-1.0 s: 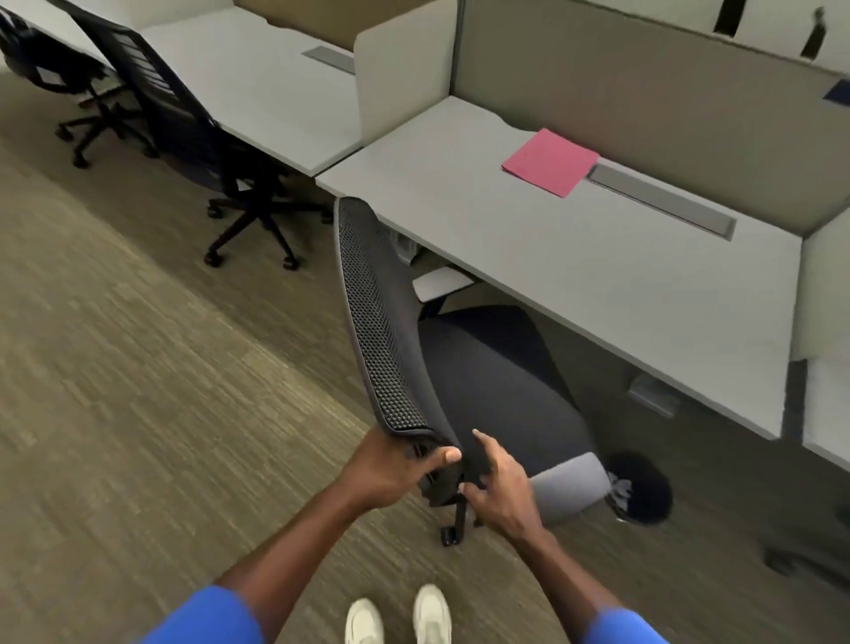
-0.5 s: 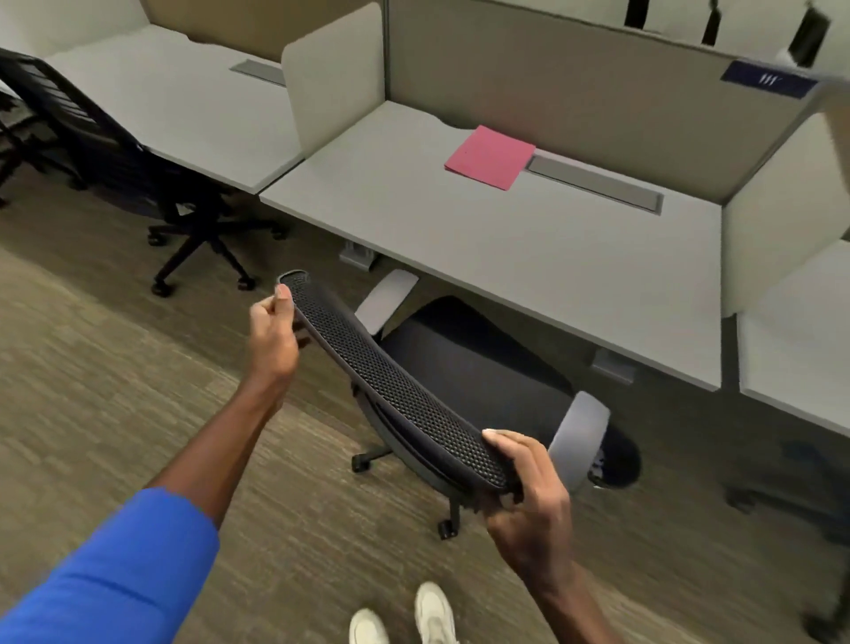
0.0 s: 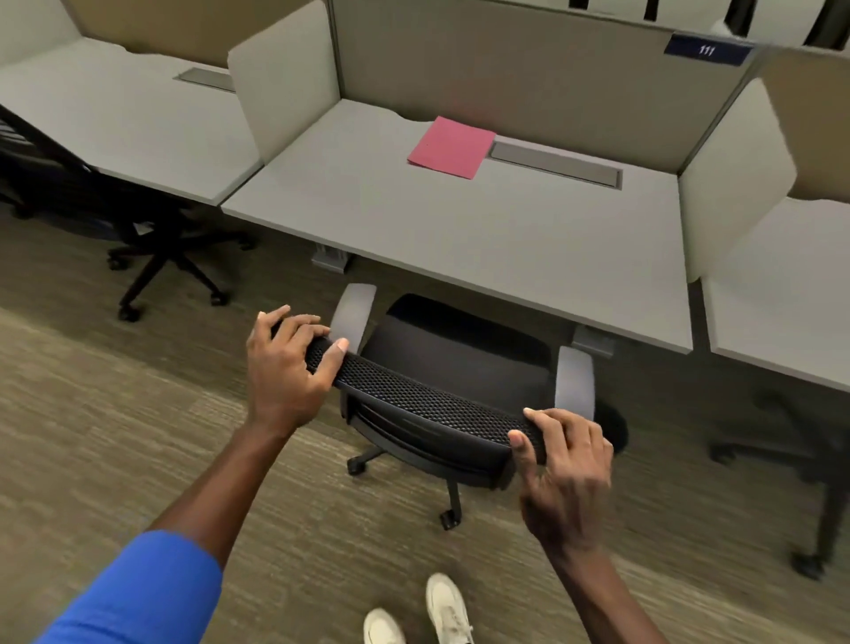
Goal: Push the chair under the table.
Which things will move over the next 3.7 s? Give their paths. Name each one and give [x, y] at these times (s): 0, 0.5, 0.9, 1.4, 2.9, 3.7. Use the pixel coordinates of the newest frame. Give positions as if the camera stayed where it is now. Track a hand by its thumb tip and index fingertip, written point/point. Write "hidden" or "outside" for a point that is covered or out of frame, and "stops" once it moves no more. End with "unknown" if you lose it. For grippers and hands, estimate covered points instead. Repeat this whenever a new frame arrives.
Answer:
black mesh-back office chair: [441, 398] [433, 388] [436, 365] [441, 306] [416, 251] [417, 253]
left hand: [338, 342]/[325, 337] [322, 330]/[320, 332] [338, 304]/[338, 307] [352, 247]/[350, 255] [361, 186]/[354, 200] [362, 186]/[355, 199]
right hand: [519, 428]/[532, 415] [525, 389]/[531, 388] [538, 353]/[540, 355] [522, 283]/[526, 290] [508, 224]/[512, 234] [504, 219]/[511, 232]

